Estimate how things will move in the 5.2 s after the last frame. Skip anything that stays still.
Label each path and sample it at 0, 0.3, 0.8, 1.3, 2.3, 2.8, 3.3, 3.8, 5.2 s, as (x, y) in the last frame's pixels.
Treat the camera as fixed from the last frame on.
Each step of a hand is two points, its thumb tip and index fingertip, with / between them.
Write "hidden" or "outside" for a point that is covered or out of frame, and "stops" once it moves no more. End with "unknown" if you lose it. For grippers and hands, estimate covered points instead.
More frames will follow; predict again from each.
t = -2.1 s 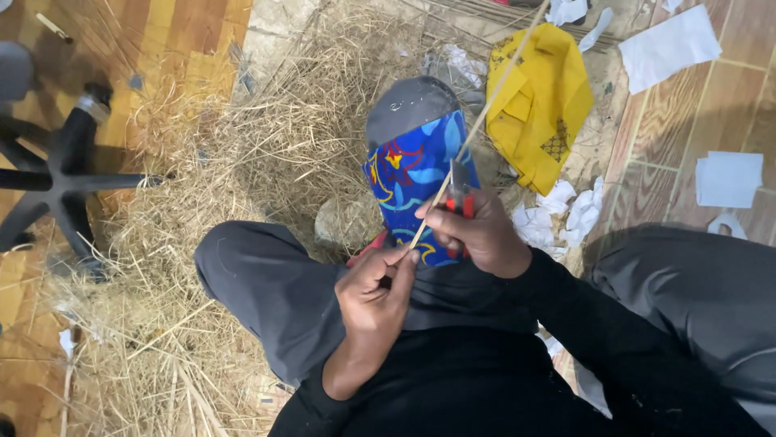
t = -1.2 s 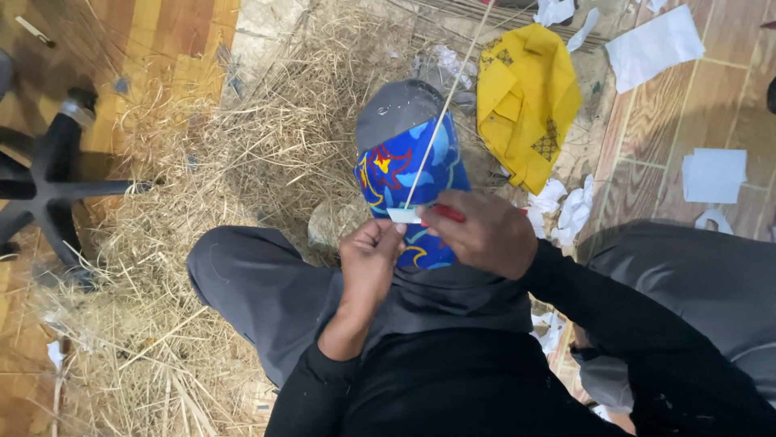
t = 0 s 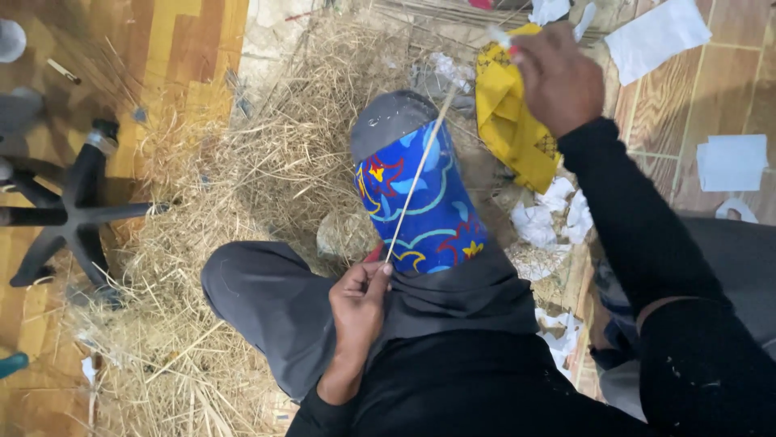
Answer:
thin bamboo stick: (426, 154) (438, 134) (466, 122) (461, 126) (428, 129) (427, 117) (425, 135) (424, 137) (422, 150)
red utility knife: (515, 51) (496, 154) (460, 196) (464, 181) (443, 209) (436, 226) (453, 164) (438, 215) (442, 195)
left hand: (386, 270)/(391, 269) (396, 267)/(396, 258) (413, 268)/(412, 261) (415, 263)/(414, 259) (404, 249)/(405, 249) (402, 244)/(404, 246) (400, 251)/(400, 259) (398, 255)/(399, 261) (392, 269)/(391, 273)
right hand: (523, 52)/(522, 42) (478, 159)/(468, 149) (436, 207)/(424, 204) (440, 187)/(434, 189) (432, 223)/(416, 205) (426, 241)/(411, 227) (452, 175)/(446, 163) (429, 220)/(422, 213) (445, 211)/(423, 196)

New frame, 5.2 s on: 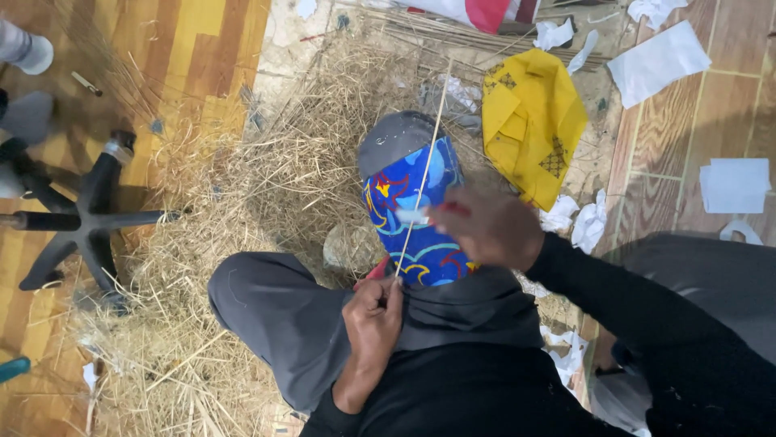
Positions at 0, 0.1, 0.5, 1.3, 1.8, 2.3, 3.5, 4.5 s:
thin bamboo stick: (427, 168) (428, 173) (427, 178) (434, 146) (450, 144) (447, 144) (431, 177) (440, 150)
red utility knife: (446, 211) (454, 177) (476, 112) (473, 206) (462, 228) (459, 208) (493, 118) (459, 195)
left hand: (396, 283)/(394, 287) (396, 287)/(394, 293) (397, 293)/(394, 292) (410, 266)/(409, 264) (411, 256)/(416, 259) (411, 253)/(417, 265) (393, 291)/(397, 300) (406, 245)/(412, 250)
right hand: (448, 227)/(427, 212) (457, 180)/(450, 171) (481, 116)/(471, 99) (467, 213)/(459, 192) (457, 243)/(438, 224) (456, 222)/(440, 205) (492, 122)/(485, 104) (451, 208)/(438, 191)

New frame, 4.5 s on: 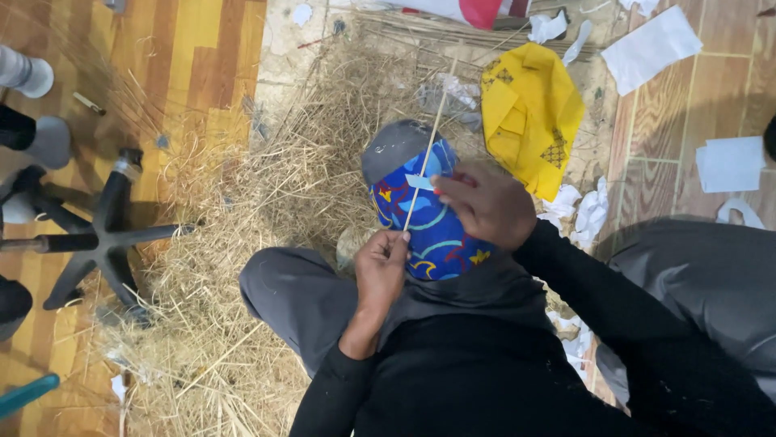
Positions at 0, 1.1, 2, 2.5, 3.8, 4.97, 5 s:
thin bamboo stick: (432, 143) (425, 149) (419, 173) (418, 177) (408, 225) (400, 239) (401, 241)
red utility knife: (451, 185) (438, 210) (443, 186) (445, 156) (453, 162) (448, 161) (456, 135)
left hand: (404, 237)/(410, 241) (403, 253)/(407, 260) (398, 274)/(404, 285) (397, 278)/(402, 283) (405, 241)/(410, 243) (393, 278)/(399, 283) (393, 279)/(400, 285)
right hand: (444, 198)/(430, 183) (433, 217)/(429, 205) (443, 195)/(427, 187) (440, 164)/(444, 164) (429, 164)/(439, 138) (449, 149)/(450, 147) (458, 124)/(466, 128)

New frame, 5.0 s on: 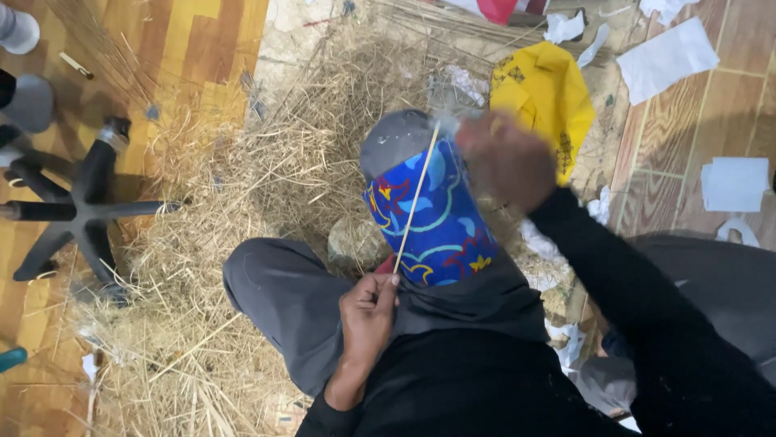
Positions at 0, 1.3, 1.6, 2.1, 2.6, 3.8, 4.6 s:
thin bamboo stick: (404, 240) (401, 256) (402, 257) (398, 258) (399, 251) (397, 246) (393, 242)
red utility knife: (470, 134) (443, 199) (453, 173) (441, 198) (449, 167) (436, 194) (469, 145)
left hand: (394, 279)/(400, 286) (394, 275)/(401, 280) (394, 277)/(402, 284) (388, 278)/(396, 284) (391, 271)/(400, 276) (394, 272)/(399, 276) (391, 262)/(397, 265)
right hand: (474, 122)/(481, 128) (438, 206)/(427, 197) (449, 186)/(441, 172) (449, 206)/(422, 196) (444, 176)/(442, 166) (439, 202)/(421, 192) (457, 163)/(454, 140)

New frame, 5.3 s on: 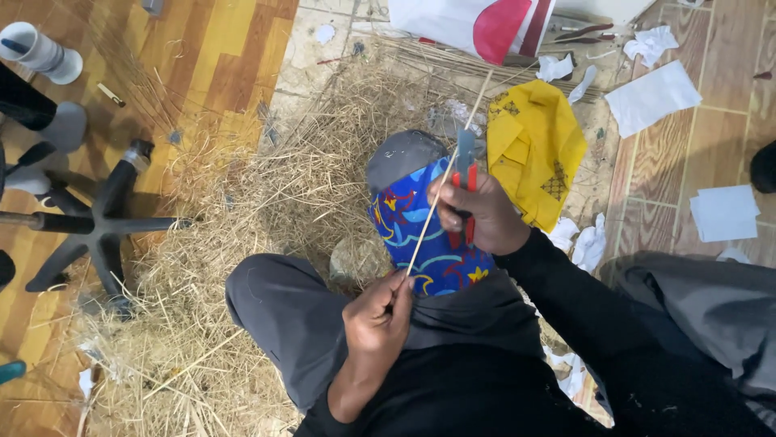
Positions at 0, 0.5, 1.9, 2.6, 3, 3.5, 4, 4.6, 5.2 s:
thin bamboo stick: (420, 243) (401, 244) (400, 243) (399, 252) (400, 255) (405, 257) (405, 255) (378, 253) (383, 139)
red utility knife: (464, 182) (436, 203) (431, 222) (443, 203) (446, 155) (446, 197) (479, 113) (442, 218) (455, 203)
left hand: (410, 280)/(412, 271) (398, 249)/(407, 263) (398, 260)/(403, 265) (395, 259)/(402, 263) (398, 266)/(404, 269) (400, 273)/(407, 284) (400, 277)/(406, 283) (367, 266)/(363, 284) (349, 184)/(356, 163)
right hand: (439, 186)/(433, 188) (433, 212)/(432, 194) (425, 235)/(422, 227) (435, 206)/(430, 198) (449, 159)/(451, 154) (441, 206)/(438, 198) (469, 116)/(480, 110) (446, 210)/(426, 195) (429, 215)/(447, 222)

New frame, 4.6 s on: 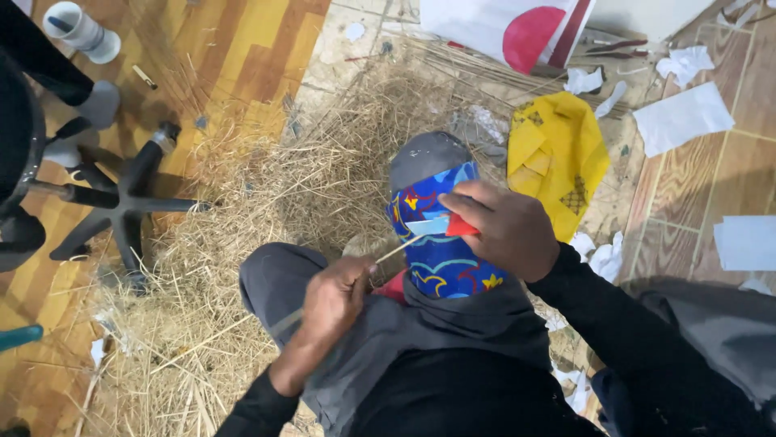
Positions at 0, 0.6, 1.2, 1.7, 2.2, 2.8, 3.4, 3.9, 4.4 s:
thin bamboo stick: (388, 255) (403, 141) (480, 87) (505, 120) (489, 126) (472, 141) (468, 143) (449, 178) (447, 193)
red utility knife: (456, 225) (471, 211) (483, 198) (506, 173) (484, 195) (465, 222) (464, 218) (477, 194) (469, 210)
left hand: (376, 267)/(371, 284) (370, 185)/(379, 164) (457, 245)/(447, 239) (440, 258)/(445, 260) (433, 251)/(437, 257) (425, 258)/(429, 260) (420, 268)/(424, 273) (417, 265)/(419, 271) (421, 249)/(428, 259)
right hand: (460, 217)/(442, 200) (443, 220)/(461, 229) (453, 202)/(448, 199) (485, 164)/(479, 171) (478, 206)/(470, 189) (463, 232)/(447, 217) (464, 221)/(454, 213) (465, 207)/(451, 187) (467, 220)/(454, 206)

